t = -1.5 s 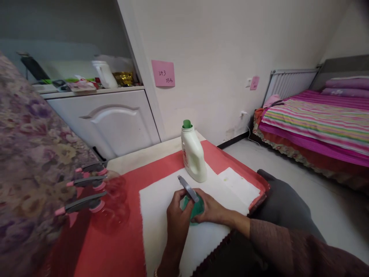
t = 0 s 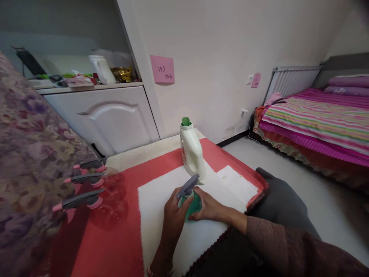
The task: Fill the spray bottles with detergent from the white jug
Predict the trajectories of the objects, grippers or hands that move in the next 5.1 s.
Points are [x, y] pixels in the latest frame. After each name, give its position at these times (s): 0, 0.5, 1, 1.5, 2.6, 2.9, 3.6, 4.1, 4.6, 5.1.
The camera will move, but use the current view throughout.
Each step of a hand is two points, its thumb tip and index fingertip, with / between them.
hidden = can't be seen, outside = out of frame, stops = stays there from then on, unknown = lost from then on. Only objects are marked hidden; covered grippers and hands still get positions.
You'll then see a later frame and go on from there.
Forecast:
left hand: [192, 196]/[191, 191] [191, 197]/[192, 193] [190, 197]/[192, 194] [194, 196]/[190, 192] [193, 201]/[188, 186] [186, 195]/[189, 184] [190, 186]/[189, 185] stops
right hand: [190, 221]/[187, 193] [191, 221]/[187, 192] [195, 221]/[185, 193] [195, 220]/[187, 190] [190, 197]/[187, 195] [188, 197]/[188, 193] [186, 195]/[191, 192] [188, 199]/[189, 191] [188, 199]/[189, 193] [188, 196]/[190, 191]

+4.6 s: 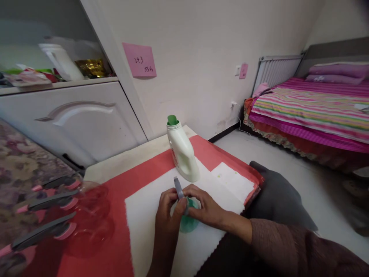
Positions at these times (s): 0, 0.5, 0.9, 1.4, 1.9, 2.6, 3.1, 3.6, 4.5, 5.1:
right hand: [181, 213]/[182, 204] [181, 208]/[183, 202] [178, 208]/[184, 202] [179, 210]/[183, 202] [177, 212]/[182, 199] [178, 216]/[181, 196] [180, 219]/[179, 197] [181, 212]/[181, 196] [181, 209]/[181, 199] [179, 217]/[178, 203]

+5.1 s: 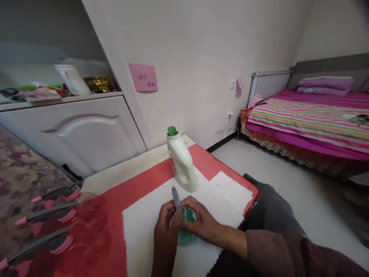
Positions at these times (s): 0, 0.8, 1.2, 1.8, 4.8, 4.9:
green translucent spray bottle: [187, 230] [185, 218] [185, 217] [184, 212] [192, 150] [192, 150]
gray spray head with green collar: [177, 202] [178, 198] [176, 197] [177, 195] [188, 139] [188, 139]
left hand: [180, 208]/[180, 205] [175, 220]/[173, 210] [178, 221]/[173, 212] [177, 224]/[174, 216] [126, 239]/[129, 233] [94, 254]/[96, 249]
right hand: [179, 228]/[177, 212] [193, 211]/[184, 201] [188, 220]/[183, 203] [185, 227]/[185, 195] [203, 189]/[203, 192] [188, 215]/[186, 216]

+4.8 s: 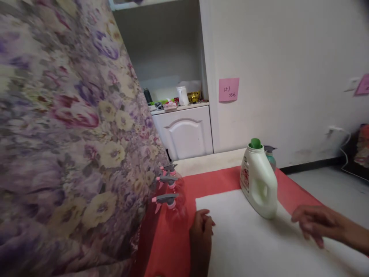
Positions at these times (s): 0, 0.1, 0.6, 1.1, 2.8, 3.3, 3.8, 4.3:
pink translucent spray bottle: [175, 213] [175, 213] [175, 217] [185, 221] [240, 248] [245, 256] stops
gray and pink spray head: [166, 199] [166, 199] [167, 201] [178, 206] [237, 226] [243, 235] stops
left hand: [208, 219]/[209, 215] [191, 215]/[190, 212] [176, 218]/[164, 213] [188, 218]/[179, 210] unknown
right hand: [298, 218]/[294, 220] [276, 237]/[270, 236] [185, 226]/[180, 203] [192, 221]/[186, 206] [239, 243]/[236, 236] [246, 252]/[247, 244] [243, 250]/[248, 236] [242, 248]/[248, 236]

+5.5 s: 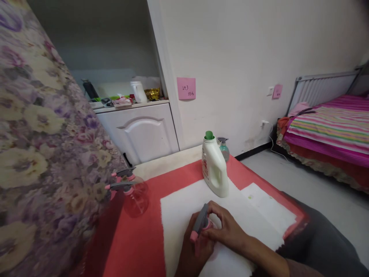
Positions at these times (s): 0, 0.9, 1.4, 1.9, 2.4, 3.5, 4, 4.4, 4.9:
pink translucent spray bottle: [205, 242] [210, 231] [213, 246] [211, 239] [213, 238] stops
gray and pink spray head: [201, 220] [207, 211] [208, 213] [210, 207] [208, 203] [209, 202] [210, 201] [209, 200] [208, 198]
left hand: [211, 231]/[209, 220] [215, 230]/[207, 208] [208, 232]/[207, 214] [207, 212]/[212, 212] [210, 206]/[210, 213] [212, 204]/[212, 205] stops
right hand: [203, 234]/[206, 223] [205, 230]/[210, 219] [209, 230]/[214, 225] [207, 225]/[214, 217] [206, 223]/[214, 218] [210, 223]/[212, 216] [209, 222]/[213, 216] [208, 224]/[212, 215] [209, 225]/[210, 215]

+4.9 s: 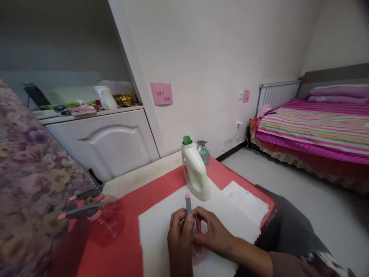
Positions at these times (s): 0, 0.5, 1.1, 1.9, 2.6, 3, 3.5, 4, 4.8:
gray and pink spray head: [189, 209] [185, 211] [166, 215] [148, 234] [148, 251] [147, 250] [148, 248] stops
left hand: [191, 214]/[192, 214] [186, 213]/[190, 211] [169, 226]/[171, 217] [150, 237]/[146, 240] [151, 253]/[145, 256] [149, 251]/[144, 257] [148, 246]/[144, 252] [150, 244]/[147, 248] [152, 245]/[149, 246]

